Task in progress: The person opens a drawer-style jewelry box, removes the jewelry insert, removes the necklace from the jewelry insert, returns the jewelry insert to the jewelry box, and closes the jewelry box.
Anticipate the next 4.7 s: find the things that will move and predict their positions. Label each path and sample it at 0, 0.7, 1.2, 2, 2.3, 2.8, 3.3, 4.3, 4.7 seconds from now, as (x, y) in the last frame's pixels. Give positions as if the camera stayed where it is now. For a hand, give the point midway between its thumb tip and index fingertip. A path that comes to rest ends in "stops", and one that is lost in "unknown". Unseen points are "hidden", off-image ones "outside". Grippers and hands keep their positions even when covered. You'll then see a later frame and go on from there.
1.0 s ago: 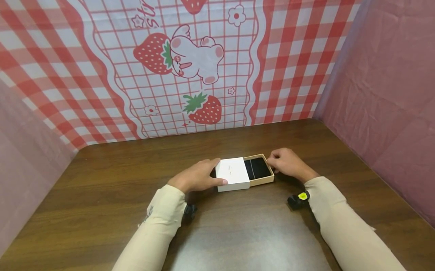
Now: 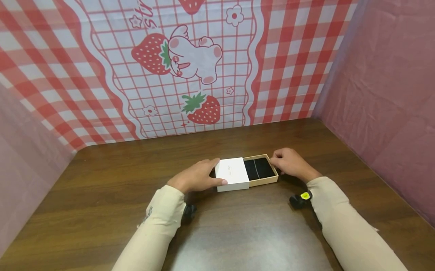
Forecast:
right hand: (277, 164) (280, 163) (279, 162) (275, 158) (273, 159) (270, 159) (269, 161) (266, 164) (266, 165)

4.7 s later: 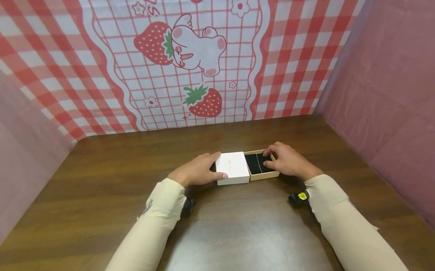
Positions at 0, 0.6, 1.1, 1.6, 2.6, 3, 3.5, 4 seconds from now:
black square jewelry insert: (258, 163) (259, 166) (260, 165) (261, 163) (261, 161) (262, 161) (262, 159) (262, 155)
thin silver necklace: (259, 163) (261, 166) (261, 165) (262, 163) (263, 161) (263, 161) (264, 159) (264, 156)
right hand: (267, 160) (269, 162) (271, 162) (271, 160) (272, 157) (272, 156) (272, 152) (273, 149)

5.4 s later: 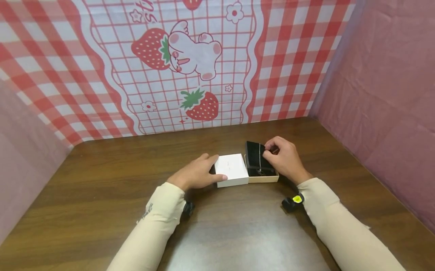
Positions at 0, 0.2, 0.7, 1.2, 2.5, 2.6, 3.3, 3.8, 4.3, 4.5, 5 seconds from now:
black square jewelry insert: (258, 156) (259, 156) (258, 155) (258, 154) (253, 155) (254, 154) (251, 155) stops
thin silver necklace: (260, 157) (259, 157) (259, 156) (258, 155) (255, 155) (254, 155) (252, 156) (250, 157) stops
left hand: (227, 165) (226, 165) (228, 162) (234, 156) (241, 157) (241, 157) (244, 165) (246, 164) (244, 164) stops
right hand: (269, 150) (269, 150) (269, 149) (269, 149) (265, 149) (265, 149) (263, 150) (261, 151) (260, 151) (260, 149) (265, 139)

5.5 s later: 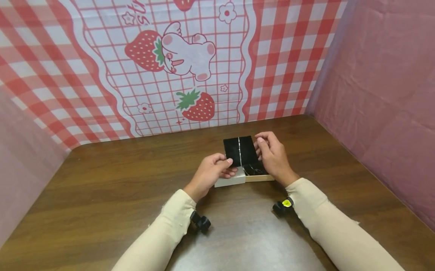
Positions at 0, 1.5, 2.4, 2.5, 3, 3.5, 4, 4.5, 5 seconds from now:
black square jewelry insert: (241, 151) (238, 148) (236, 146) (236, 146) (234, 144) (232, 144) stops
left hand: (236, 162) (235, 160) (233, 158) (233, 158) (232, 156) stops
right hand: (261, 138) (251, 140) (252, 140) (251, 140) (255, 139) (257, 140) (256, 144) (253, 144) (256, 140)

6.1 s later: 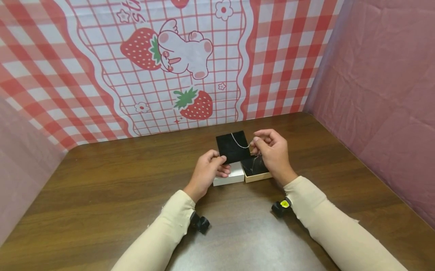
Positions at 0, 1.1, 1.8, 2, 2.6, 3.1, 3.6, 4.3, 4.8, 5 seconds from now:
black square jewelry insert: (233, 148) (238, 151) stops
thin silver necklace: (247, 147) (253, 145) (258, 149) (261, 152) (262, 154) (263, 151) (264, 145) (270, 139) stops
right hand: (258, 136) (264, 131) (267, 130) (267, 131) (267, 131) (267, 129) (266, 127) (275, 120) (276, 117) (273, 115)

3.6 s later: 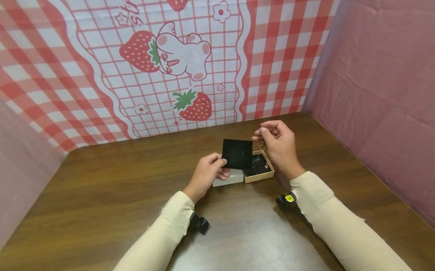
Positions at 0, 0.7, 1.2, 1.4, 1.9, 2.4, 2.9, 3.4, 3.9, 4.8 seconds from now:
thin silver necklace: (262, 145) (268, 140) (269, 138) (267, 136) (262, 134) (268, 133) (271, 132) (276, 129) (280, 127) (285, 128)
right hand: (264, 128) (273, 120) (273, 118) (271, 115) (266, 112) (271, 110) (275, 106) (281, 102) (287, 99) (291, 102)

